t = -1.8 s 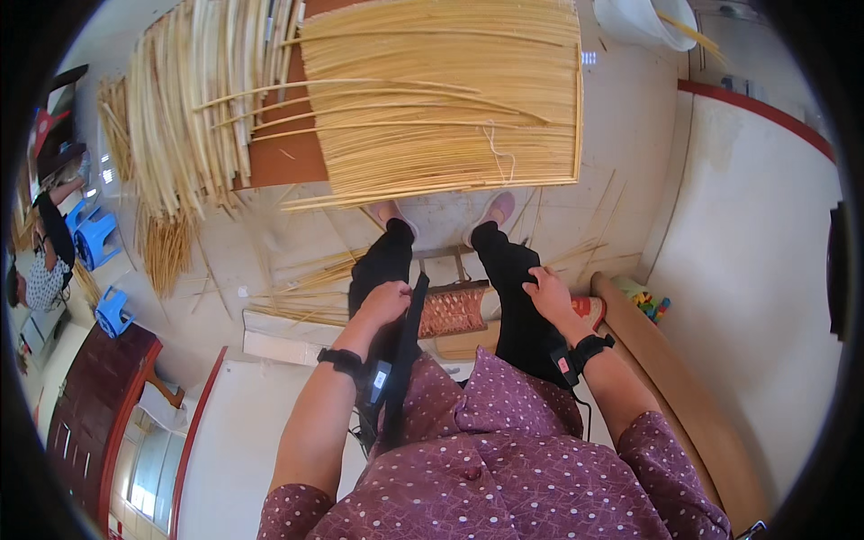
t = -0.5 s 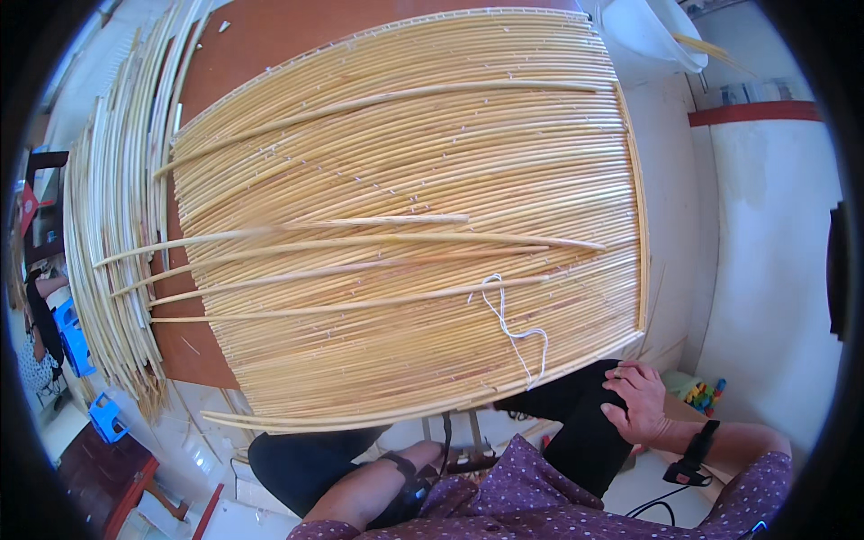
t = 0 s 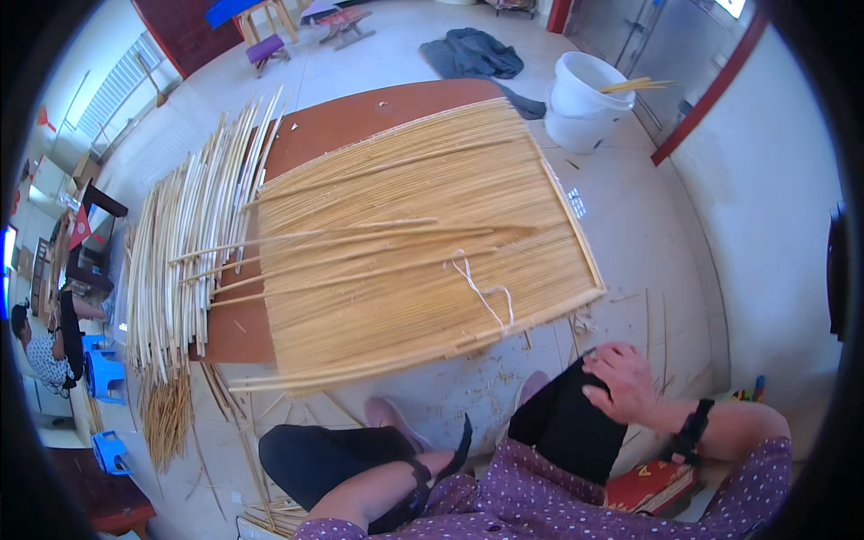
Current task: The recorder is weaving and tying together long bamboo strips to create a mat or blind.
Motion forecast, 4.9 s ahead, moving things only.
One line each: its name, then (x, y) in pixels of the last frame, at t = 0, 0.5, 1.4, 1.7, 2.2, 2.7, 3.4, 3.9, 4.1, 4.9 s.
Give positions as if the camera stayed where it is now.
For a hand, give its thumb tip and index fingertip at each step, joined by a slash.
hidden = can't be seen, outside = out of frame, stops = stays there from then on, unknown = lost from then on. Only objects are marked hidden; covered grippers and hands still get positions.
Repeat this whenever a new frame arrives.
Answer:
pink shoe: (389, 418) (389, 418) (483, 362) (474, 370) (481, 358) (480, 361) (488, 350) (482, 335) (489, 341) (465, 362)
left hand: (468, 467)/(469, 471) (404, 441)/(389, 428) (464, 433)/(442, 401) (451, 439)/(426, 409) (435, 446)/(415, 414) (425, 453)/(406, 419) (435, 452)/(417, 420) stops
right hand: (587, 391)/(590, 369) (607, 380)/(615, 365) (508, 377)/(480, 387) (490, 387)/(474, 388) (500, 382)/(526, 358) (495, 389)/(540, 353) (496, 384)/(547, 349) (499, 368)/(519, 343) (508, 369)/(526, 344) (489, 380)/(523, 364)

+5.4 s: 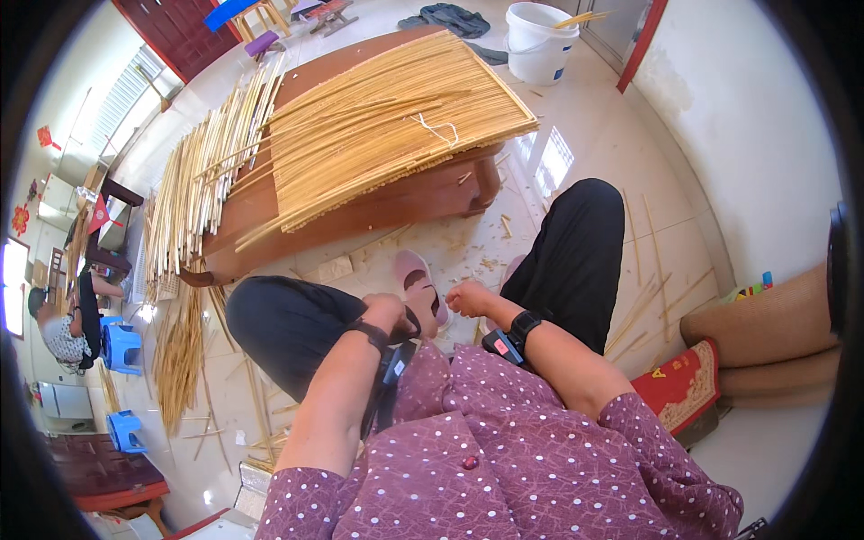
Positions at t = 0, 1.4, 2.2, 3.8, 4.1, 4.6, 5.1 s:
pink shoe: (419, 286) (423, 269) (421, 264) (497, 232) (500, 228) (490, 235) (472, 220)
left hand: (417, 332)/(392, 314) (425, 312)/(408, 294) (427, 304)/(422, 297) (465, 300)/(437, 281) (448, 310)/(421, 293) stops
right hand: (450, 304)/(446, 301) (471, 340)/(459, 328) (456, 341)/(440, 325) (470, 291)/(466, 288) (485, 233)/(488, 232) (504, 206)/(501, 200) (499, 237)/(502, 240)

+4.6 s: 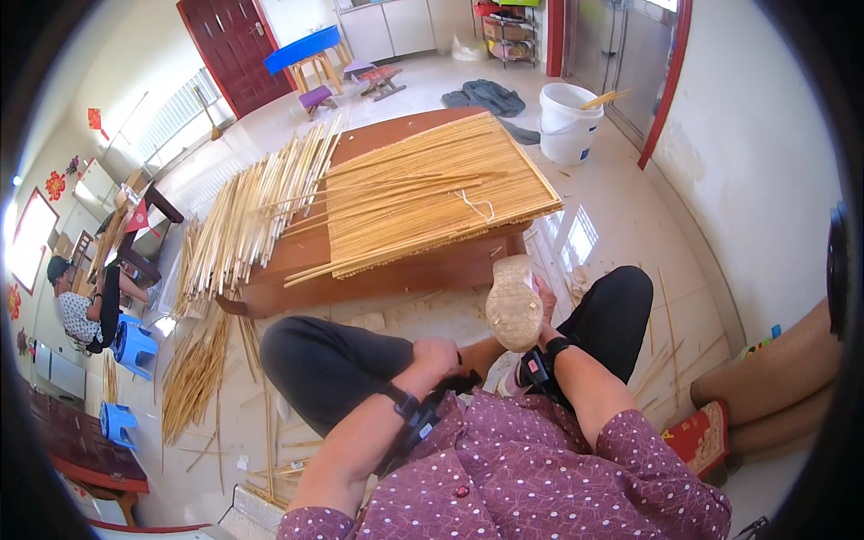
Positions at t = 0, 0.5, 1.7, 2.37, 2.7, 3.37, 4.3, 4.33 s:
pink shoe: (514, 304) (499, 289) (460, 342) (456, 328) (457, 330) (448, 342) stops
left hand: (470, 372)/(448, 353) (468, 370)/(444, 349) (463, 373)/(439, 359) (450, 371)/(443, 365) (459, 360)/(454, 350) (436, 381)/(429, 366) (454, 362)/(449, 357) (457, 363)/(452, 357)
right hand: (528, 277)/(526, 271) (522, 306)/(525, 309) (477, 371)/(482, 373) (469, 378)/(468, 376) (465, 372)/(468, 372) (467, 380)/(457, 375) (475, 400)/(475, 398) (477, 399)/(477, 397)

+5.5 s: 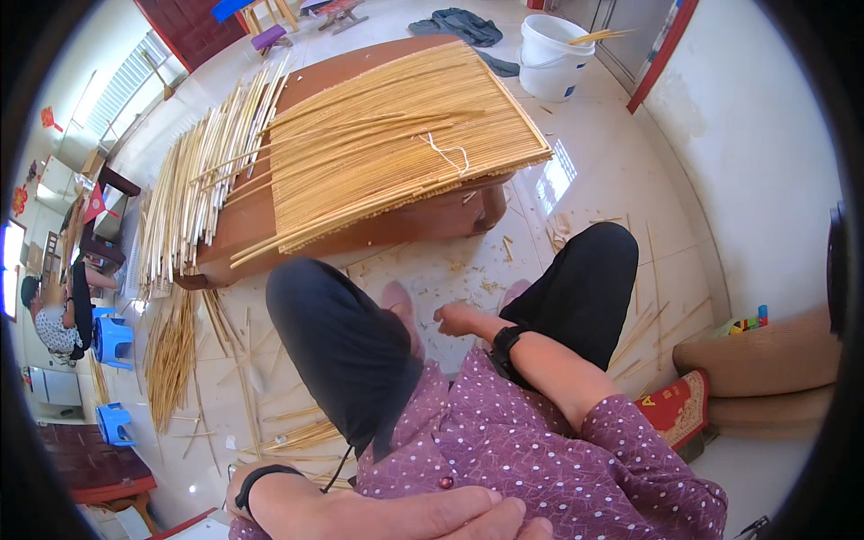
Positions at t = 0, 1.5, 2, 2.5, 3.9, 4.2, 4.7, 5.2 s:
short pointed bamboo strip: hidden hidden hidden (298, 296) (298, 296) (313, 300) (309, 303) (330, 292)
left hand: outside (382, 286)/(380, 273) (397, 300)/(394, 289) unknown
right hand: (439, 331)/(434, 320) (475, 283)/(471, 281) (473, 294)/(477, 291) (455, 285)/(457, 284) (459, 282)/(458, 281) (452, 281)/(446, 280) (458, 265)/(459, 265) (396, 247)/(386, 240)

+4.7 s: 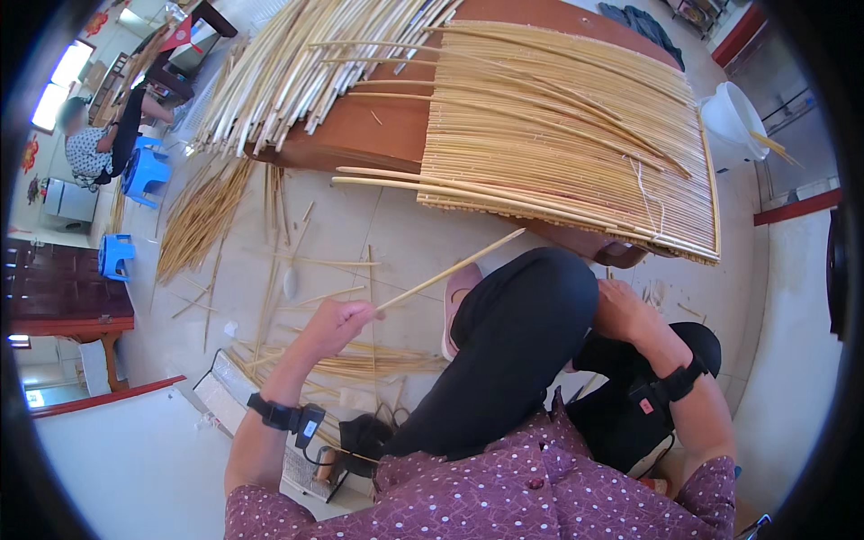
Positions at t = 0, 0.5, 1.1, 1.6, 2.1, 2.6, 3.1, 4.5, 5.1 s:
short pointed bamboo strip: (432, 281) (501, 319) (587, 344) (590, 330) (590, 320) (533, 326) (499, 303) (629, 219) (635, 219)
long bamboo strip: (493, 194) (493, 194) (493, 194) (493, 194) (493, 194) (493, 194) (493, 194) (493, 194) (568, 215)
left hand: (373, 307)/(380, 311) (395, 335)/(393, 360) (424, 342)/(412, 368) (411, 333)/(415, 328) (403, 328)/(402, 324) (402, 320)/(402, 308) (369, 320)/(369, 312) (557, 218)/(563, 207) (562, 217)/(568, 207)
right hand: (585, 304)/(584, 303) (586, 297)/(572, 272) (609, 286)/(598, 291) (636, 279)/(624, 273) (662, 269)/(652, 267) (668, 272)/(662, 267) (640, 289)/(634, 280) (657, 265)/(666, 246) (669, 256)/(679, 238)

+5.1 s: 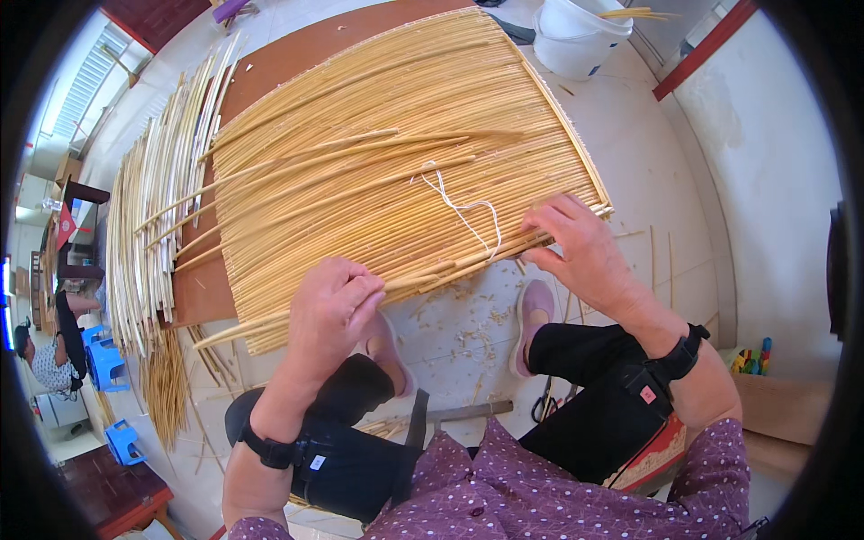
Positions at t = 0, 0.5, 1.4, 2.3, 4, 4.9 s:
short pointed bamboo strip: (439, 269) (445, 267) (436, 275) (464, 266) (464, 264) (438, 275)
long bamboo strip: (391, 279) (383, 270) (399, 273) (317, 300) (322, 299) (332, 294)
long bamboo strip: (405, 285) (410, 282) (413, 291) (398, 290) (398, 290) (386, 296)
left hand: (378, 293)/(375, 283) (374, 279)/(371, 271) (392, 284)/(400, 287) (379, 297)/(384, 282) (385, 290)/(381, 278) (381, 283)/(384, 268)
right hand: (534, 252)/(537, 225) (536, 233)/(539, 211) (481, 267)/(481, 254) (541, 204)/(544, 192) (509, 230)/(513, 220) (470, 245)/(462, 225)

